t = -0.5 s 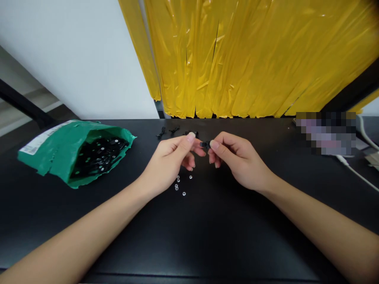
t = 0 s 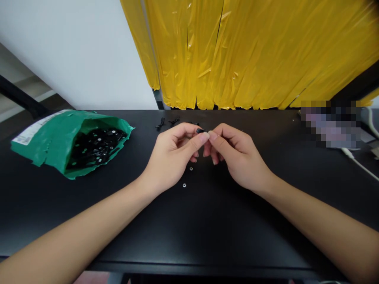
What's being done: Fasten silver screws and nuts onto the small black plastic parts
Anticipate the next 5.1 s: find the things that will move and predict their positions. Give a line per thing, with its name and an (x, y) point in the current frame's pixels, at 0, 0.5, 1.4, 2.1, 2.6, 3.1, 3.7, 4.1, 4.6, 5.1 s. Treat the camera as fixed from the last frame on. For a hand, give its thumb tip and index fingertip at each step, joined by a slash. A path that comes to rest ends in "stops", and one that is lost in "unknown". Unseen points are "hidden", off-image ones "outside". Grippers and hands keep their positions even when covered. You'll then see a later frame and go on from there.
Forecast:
small black plastic part: (201, 132) (196, 127) (210, 140) (202, 132) (195, 126) (180, 115) (176, 113) (180, 115) (194, 129) (199, 133)
left hand: (216, 137)/(206, 139) (203, 129)/(202, 142) (215, 144)/(208, 162) (203, 135)/(195, 152) (193, 129)/(187, 146) (180, 117)/(176, 135) (176, 116)/(172, 132) (181, 118)/(177, 135) (197, 133)/(190, 148) (200, 138)/(195, 153)
right hand: (207, 133)/(211, 150) (202, 137)/(207, 152) (212, 136)/(218, 155) (212, 136)/(217, 149) (224, 147)/(217, 151) (226, 138)/(218, 140) (176, 156)/(182, 153) (190, 158)/(192, 161) (197, 132)/(204, 135) (200, 135)/(207, 137)

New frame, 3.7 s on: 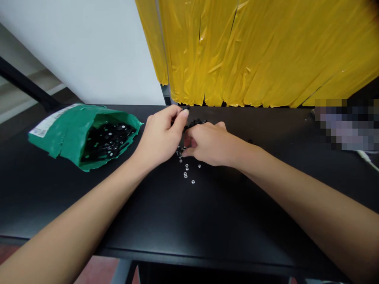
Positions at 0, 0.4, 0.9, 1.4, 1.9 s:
small black plastic part: (185, 109) (190, 112) (205, 126) (209, 130) (208, 134)
left hand: (186, 112)/(181, 129) (190, 114)/(186, 131) (207, 130)/(200, 145) (210, 135)/(204, 150) (212, 138)/(202, 156)
right hand: (183, 152)/(189, 150) (197, 154)/(199, 158) (207, 129)/(214, 132) (212, 132)/(218, 134) (212, 137)/(217, 134)

